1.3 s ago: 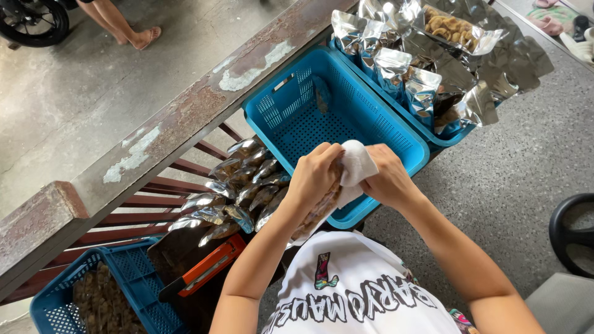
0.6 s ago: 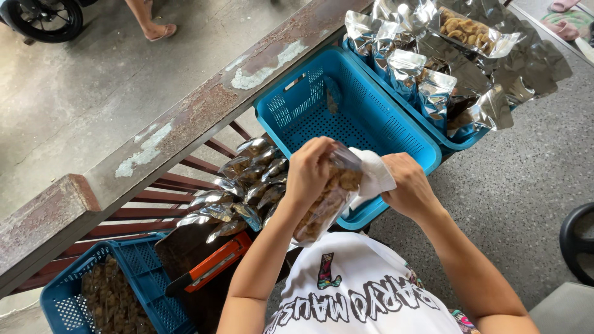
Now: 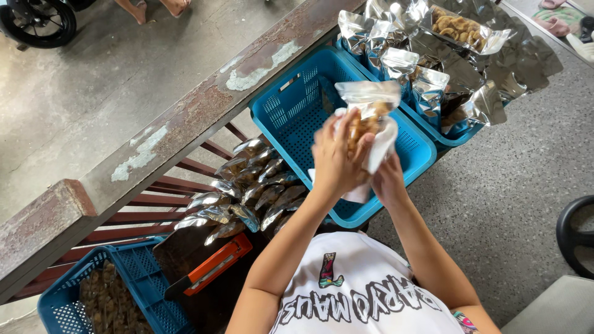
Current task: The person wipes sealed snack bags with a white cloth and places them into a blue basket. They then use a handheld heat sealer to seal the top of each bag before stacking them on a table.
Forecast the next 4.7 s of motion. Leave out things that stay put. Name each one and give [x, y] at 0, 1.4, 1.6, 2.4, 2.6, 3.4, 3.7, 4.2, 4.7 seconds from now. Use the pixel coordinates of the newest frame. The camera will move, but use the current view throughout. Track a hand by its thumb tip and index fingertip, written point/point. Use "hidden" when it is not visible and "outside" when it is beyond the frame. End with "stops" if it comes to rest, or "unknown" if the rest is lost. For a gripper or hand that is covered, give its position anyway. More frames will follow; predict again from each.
white cloth: [376, 156] [342, 172] [350, 170] [318, 189] [307, 179] [379, 185] [369, 193] [323, 183] [390, 128]
clear-front foil snack bag: [365, 125] [294, 112] [302, 116] [305, 138] [264, 156] [197, 240] [204, 235] [209, 225] [209, 225]
left hand: [368, 133]/[352, 104] [279, 122]/[279, 104] [274, 122]/[293, 104] [282, 144]/[306, 136] [224, 164]/[240, 147] [186, 246]/[186, 236] [195, 238]/[192, 233] [305, 190]/[289, 160] [389, 127]/[399, 118]
right hand: [376, 154]/[372, 133] [328, 167]/[356, 129] [360, 154]/[356, 135] [304, 168]/[331, 131] [311, 178]/[311, 162] [445, 181]/[447, 163] [435, 188]/[431, 174] [348, 168]/[353, 165] [391, 164]/[388, 146]

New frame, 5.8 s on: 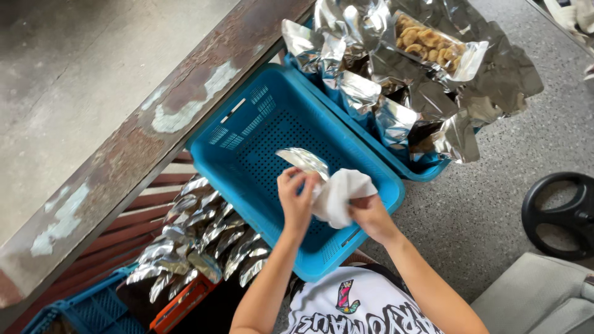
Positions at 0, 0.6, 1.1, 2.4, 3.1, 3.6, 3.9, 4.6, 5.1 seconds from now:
white cloth: [343, 196] [335, 257] [301, 328] outside outside [350, 333] outside [304, 326] [352, 294]
clear-front foil snack bag: [304, 167] [298, 224] [290, 275] [305, 328] [306, 312] [305, 306] [298, 327] [273, 307] [296, 272]
left hand: [316, 180]/[313, 181] [312, 288]/[305, 282] [270, 312]/[279, 290] outside/[309, 332] [291, 318]/[300, 306] [275, 318]/[277, 310] outside/[303, 331] [285, 319]/[286, 315] [263, 275]/[269, 271]
right hand: [349, 208]/[350, 183] [318, 269]/[318, 250] [334, 294]/[328, 286] outside/[322, 326] outside/[332, 317] [348, 308]/[349, 291] [322, 330]/[311, 306] [309, 316]/[307, 299] [329, 288]/[331, 277]

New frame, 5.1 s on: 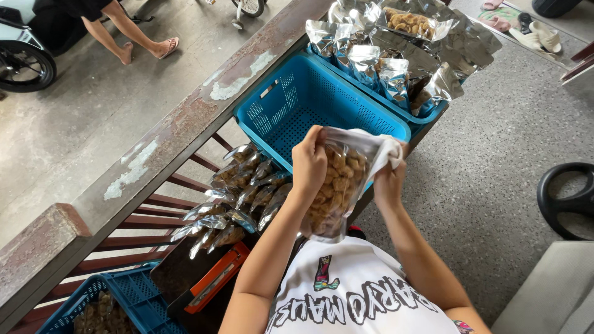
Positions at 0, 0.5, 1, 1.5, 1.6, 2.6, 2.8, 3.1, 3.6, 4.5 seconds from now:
white cloth: [388, 155] [346, 172] [350, 145] [349, 176] [357, 162] [352, 173] [356, 164] [384, 151] [343, 173] [383, 171]
clear-front foil snack bag: [336, 186] [339, 158] [342, 157] [322, 128] [330, 130] [328, 126] [316, 138] [347, 151] [306, 136] [189, 267]
left hand: [319, 139]/[324, 135] [343, 143]/[331, 125] [354, 163]/[343, 140] [317, 139]/[317, 118] [323, 150]/[325, 120] [297, 107]/[298, 98] [287, 115]/[305, 98] [363, 167]/[337, 119] [277, 125]/[282, 107] [165, 267]/[168, 255]
right hand: [370, 151]/[370, 148] [357, 173]/[347, 163] [344, 163]/[351, 147] [328, 184]/[331, 168] [331, 170]/[335, 153] [357, 173]/[353, 158] [337, 188]/[334, 167] [340, 157]/[347, 133] [339, 169]/[338, 156] [427, 147]/[406, 150]

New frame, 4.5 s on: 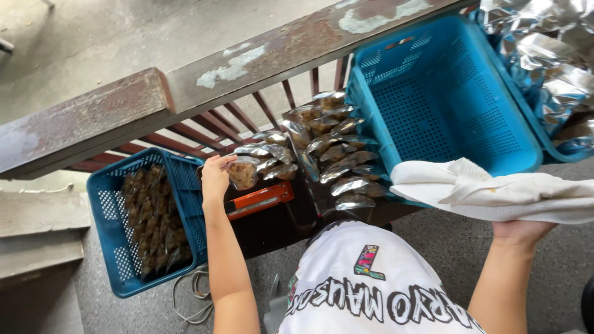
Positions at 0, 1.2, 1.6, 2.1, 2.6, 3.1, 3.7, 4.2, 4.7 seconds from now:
white cloth: [492, 193] [537, 204] outside outside [593, 163] [517, 188] [474, 182] [479, 171] [476, 168]
clear-front foil snack bag: [241, 173] [270, 163] hidden hidden hidden hidden [281, 178] stops
clear-front foil snack bag: outside outside outside outside outside [491, 169] [419, 188] [426, 198] [432, 201]
left hand: [227, 165]/[233, 156] [252, 167]/[253, 156] [425, 107]/[438, 98] outside [592, 98]/outside [531, 151]/[526, 116] [443, 140]/[444, 146] [459, 155]/[457, 151] [472, 147]/[464, 157]
right hand: [572, 199]/[541, 187] outside outside outside outside [512, 178]/[508, 171] [500, 174]/[483, 167] [453, 188]/[469, 165] [474, 166]/[485, 153]

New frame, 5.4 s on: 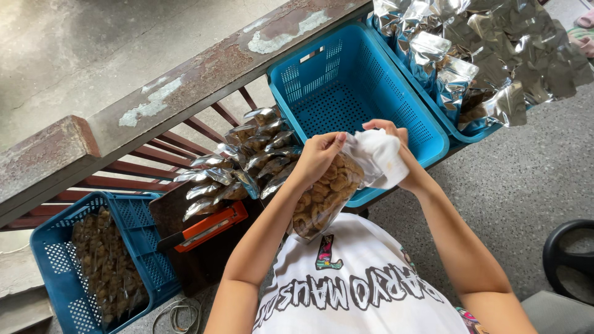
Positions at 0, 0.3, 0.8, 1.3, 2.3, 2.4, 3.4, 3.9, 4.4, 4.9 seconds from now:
white cloth: [382, 156] [375, 153] [418, 140] [349, 144] [366, 145] [363, 143] [328, 144] [312, 153] [285, 168] [303, 163]
clear-front foil snack bag: [329, 190] [329, 188] [327, 188] [329, 192] [332, 167] [329, 167] [311, 139] [287, 122] [247, 145] [225, 129]
left hand: [346, 135]/[350, 140] [348, 133]/[350, 137] [341, 140]/[340, 139] [342, 148]/[345, 141] [320, 114]/[320, 111] [317, 113]/[316, 103] [307, 151]/[318, 124] [294, 136]/[293, 121] [262, 158]/[266, 140] [215, 144]/[230, 134]
right hand: [358, 170]/[362, 132] [360, 155]/[359, 133] [410, 118]/[383, 127] [348, 162]/[356, 153] [366, 150]/[343, 139] [355, 151]/[339, 138] [334, 139]/[336, 113] [314, 153]/[325, 121] [284, 166]/[290, 128] [299, 165]/[298, 148]

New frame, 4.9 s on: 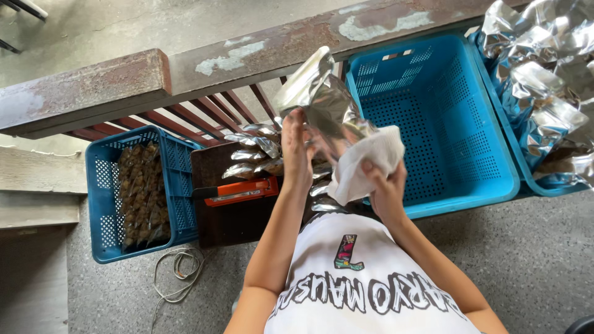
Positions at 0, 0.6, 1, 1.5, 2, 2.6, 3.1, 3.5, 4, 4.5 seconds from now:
white cloth: [368, 164] [329, 189] [318, 177] [365, 165] [403, 201] [373, 172] [463, 160] [539, 191] outside [533, 167]
clear-front foil snack bag: [320, 107] [280, 138] [229, 133] [190, 146] [214, 144] [215, 122] hidden hidden hidden hidden
clear-front foil snack bag: [549, 130] [549, 130] [549, 130] [549, 130] [549, 130] [549, 130] [549, 130] [568, 127] [593, 119] [452, 175]
left hand: [292, 117]/[305, 111] [293, 149]/[299, 131] [216, 144]/[235, 128] [185, 134]/[186, 132] [211, 145]/[209, 140] [336, 156]/[341, 128] [502, 88]/[498, 85] [593, 131]/[560, 123] [582, 107]/[585, 102] [486, 107]/[482, 116]
right hand: [365, 165]/[366, 147] [303, 152]/[304, 115] [275, 174]/[284, 159] [393, 155]/[405, 165] [472, 208]/[466, 203] [393, 174]/[403, 162] [497, 213]/[479, 184] [580, 191]/[559, 173] outside/[575, 183] [530, 158]/[509, 146]

